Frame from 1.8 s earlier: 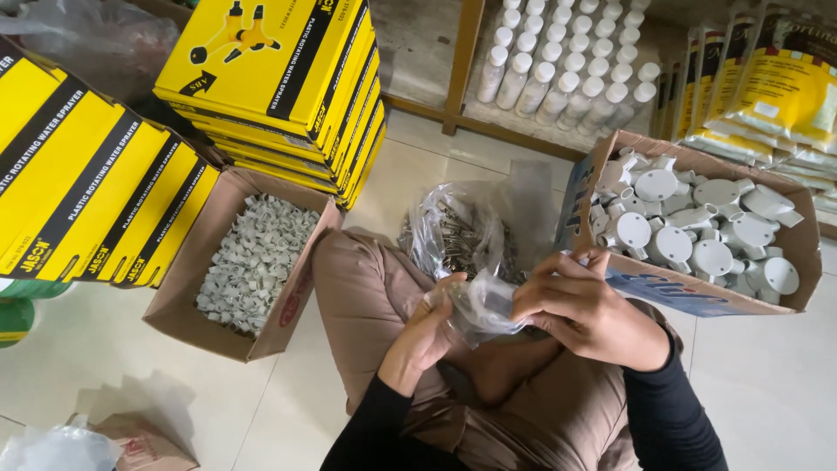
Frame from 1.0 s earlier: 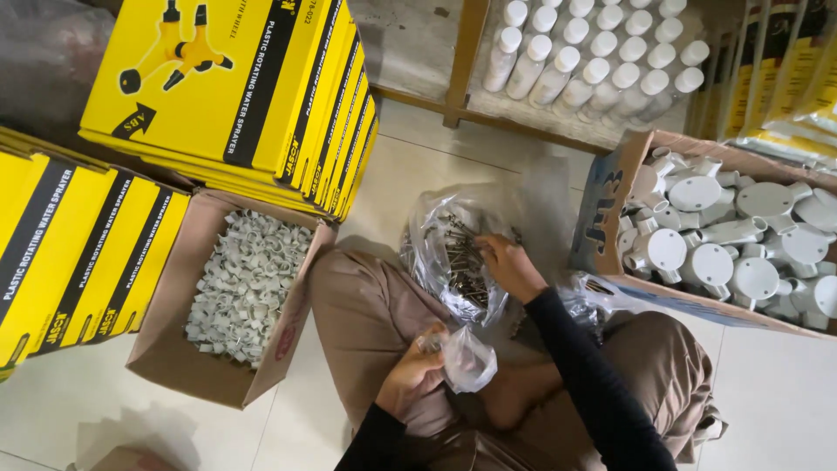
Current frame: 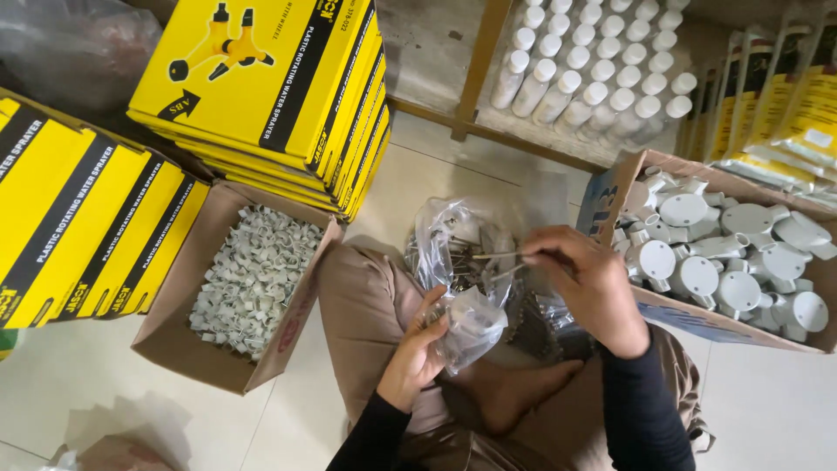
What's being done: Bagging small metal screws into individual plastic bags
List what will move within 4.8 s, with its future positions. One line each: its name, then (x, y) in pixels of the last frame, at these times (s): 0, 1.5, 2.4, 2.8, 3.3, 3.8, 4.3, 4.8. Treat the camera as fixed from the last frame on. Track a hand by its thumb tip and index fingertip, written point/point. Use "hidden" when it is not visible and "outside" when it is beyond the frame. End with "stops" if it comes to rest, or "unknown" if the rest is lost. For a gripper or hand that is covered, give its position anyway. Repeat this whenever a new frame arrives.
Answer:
small clear plastic bag: (468, 327) (498, 381) (464, 371) (456, 339) (480, 340) (504, 391) (493, 389) (498, 385)
left hand: (448, 321)/(444, 291) (478, 368)/(484, 325) (457, 356)/(452, 339) (448, 340)/(440, 317) (459, 340)/(455, 318) (478, 365)/(474, 335) (467, 359)/(466, 350) (464, 356)/(462, 332)
right hand: (532, 261)/(526, 251) (516, 373)/(490, 339) (471, 262)/(454, 250) (487, 255)/(473, 251) (561, 303)/(549, 289) (537, 397)/(526, 383) (527, 430)/(532, 408) (563, 424)/(566, 434)

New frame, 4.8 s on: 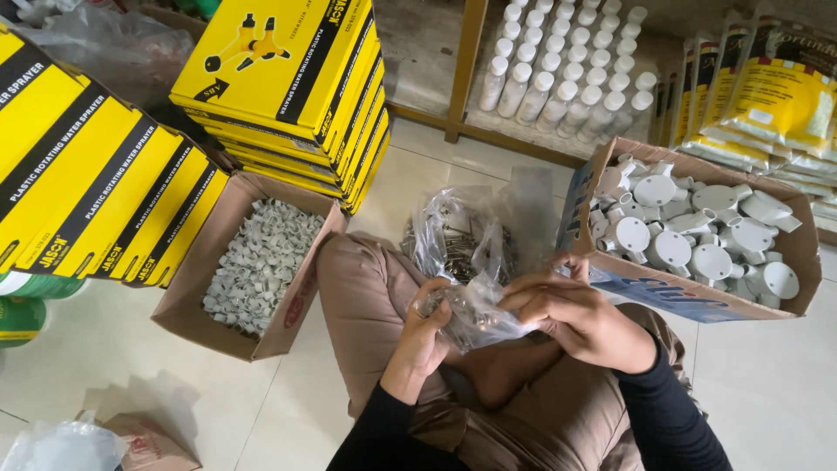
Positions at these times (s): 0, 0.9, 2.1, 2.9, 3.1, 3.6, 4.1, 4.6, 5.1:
small clear plastic bag: (475, 315) (473, 320) (472, 320) (474, 323) (474, 320) (467, 319) (464, 313) (439, 334) (445, 336)
left hand: (449, 304)/(448, 287) (461, 302)/(457, 287) (462, 309)/(461, 285) (465, 303)/(463, 283) (457, 299)/(457, 285) (457, 300)/(456, 285) (452, 301)/(449, 285) (440, 323)/(435, 305) (440, 321)/(433, 307)
right hand: (522, 321)/(525, 331) (501, 341)/(489, 315) (505, 321)/(487, 312) (503, 328)/(493, 314) (509, 325)/(499, 303) (498, 340)/(490, 334) (491, 319)/(494, 306) (500, 226)/(493, 214) (472, 248)/(468, 235)

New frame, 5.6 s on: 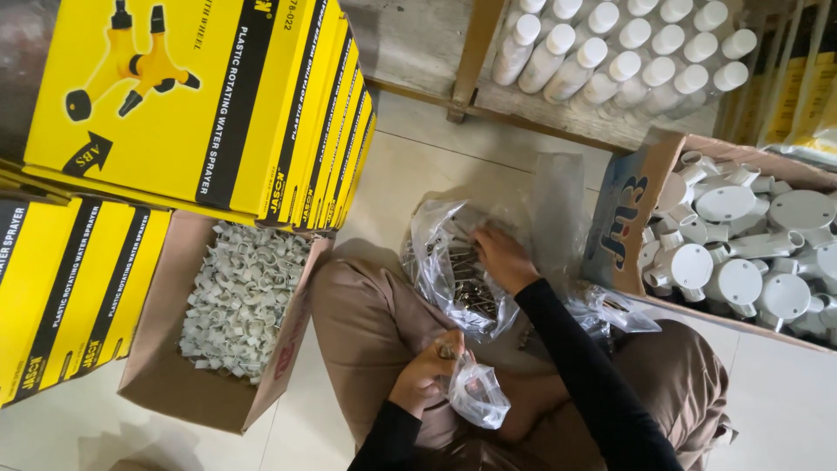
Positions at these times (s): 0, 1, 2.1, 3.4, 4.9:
small clear plastic bag: (476, 391) (479, 353) outside outside (444, 359)
left hand: (464, 372)/(457, 353) (457, 345)/(455, 316) (491, 428)/(497, 379) (495, 448)/(499, 379) (448, 365)/(448, 358)
right hand: (479, 252)/(471, 242) (571, 408)/(536, 407) outside outside (445, 269)/(423, 263)

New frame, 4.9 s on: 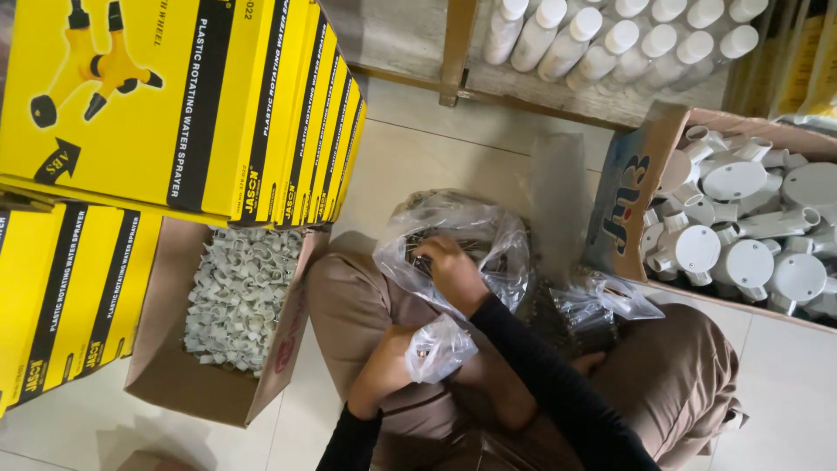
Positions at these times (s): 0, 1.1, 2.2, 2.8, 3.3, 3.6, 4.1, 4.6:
small clear plastic bag: (438, 349) (456, 371) (460, 445) outside outside outside outside outside
pinch of metal screws: hidden hidden hidden (485, 423) outside outside hidden hidden
left hand: (442, 355)/(442, 349) (465, 389)/(445, 391) (466, 468)/(462, 420) outside/(465, 461) outside outside/(481, 457) outside/(496, 461) (479, 452)/(488, 445)
right hand: (440, 258)/(418, 253) (459, 258)/(452, 240) (457, 268)/(455, 265) (531, 439)/(511, 419) outside outside outside outside

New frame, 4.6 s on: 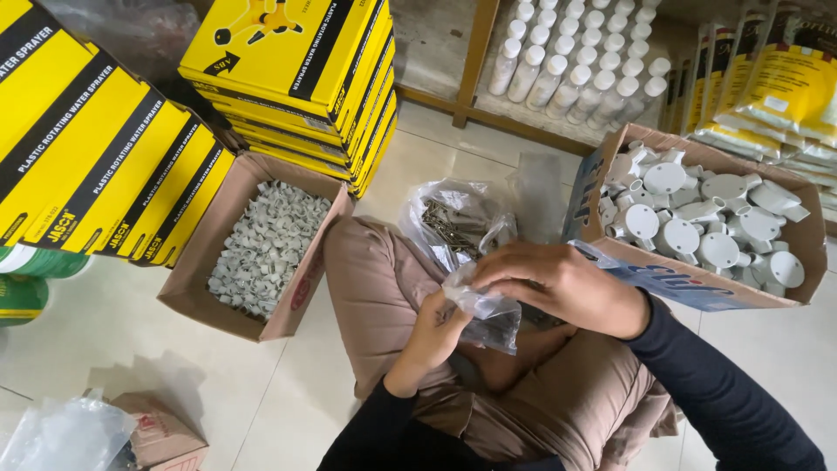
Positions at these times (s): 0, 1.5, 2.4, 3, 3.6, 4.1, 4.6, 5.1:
small clear plastic bag: (483, 310) (450, 311) (447, 287) (440, 290) (450, 279) (489, 311) (497, 325) (482, 308)
pinch of metal screws: hidden hidden hidden hidden (477, 199) (491, 282) hidden hidden
left hand: (472, 304)/(479, 304) (452, 328)/(450, 317) (445, 294)/(444, 286) (440, 303)/(423, 306) (435, 288)/(447, 273) (467, 312)/(485, 285) (480, 320)/(490, 302) (466, 301)/(478, 306)
right hand: (489, 291)/(475, 289) (505, 247)/(500, 228) (458, 242)/(443, 228) (461, 247)/(462, 239) (490, 198)/(487, 193) (514, 280)/(489, 275) (511, 294)/(480, 289) (493, 281)/(476, 280)

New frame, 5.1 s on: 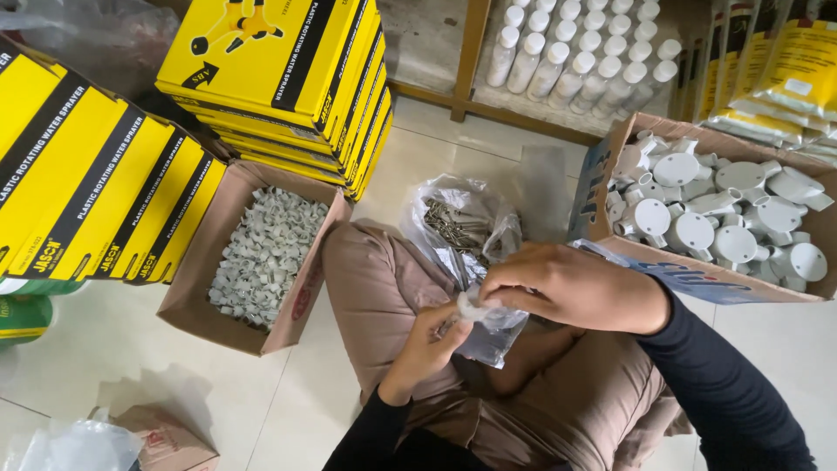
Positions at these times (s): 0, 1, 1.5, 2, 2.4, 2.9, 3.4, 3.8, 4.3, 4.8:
small clear plastic bag: (485, 326) (468, 289) (464, 275) (480, 294) (495, 324) (494, 320) (485, 315) (479, 306) (474, 332) (473, 301)
pinch of metal screws: hidden hidden (451, 193) (502, 262) (495, 296) (498, 304) hidden hidden hidden hidden
left hand: (469, 315)/(482, 320) (459, 304)/(461, 286) (456, 290)/(457, 268) (477, 308)/(474, 268) (491, 329)/(490, 276) (488, 323)/(493, 284) (470, 315)/(479, 282) (478, 319)/(482, 284) (468, 344)/(469, 311) (466, 311)/(469, 301)
right hand: (495, 301)/(478, 299) (443, 220)/(420, 213) (461, 197)/(452, 187) (515, 264)/(498, 252) (508, 311)/(493, 297) (522, 314)/(516, 290) (515, 308)/(508, 296) (507, 314)/(508, 302) (494, 224)/(489, 204) (441, 216)/(433, 198)

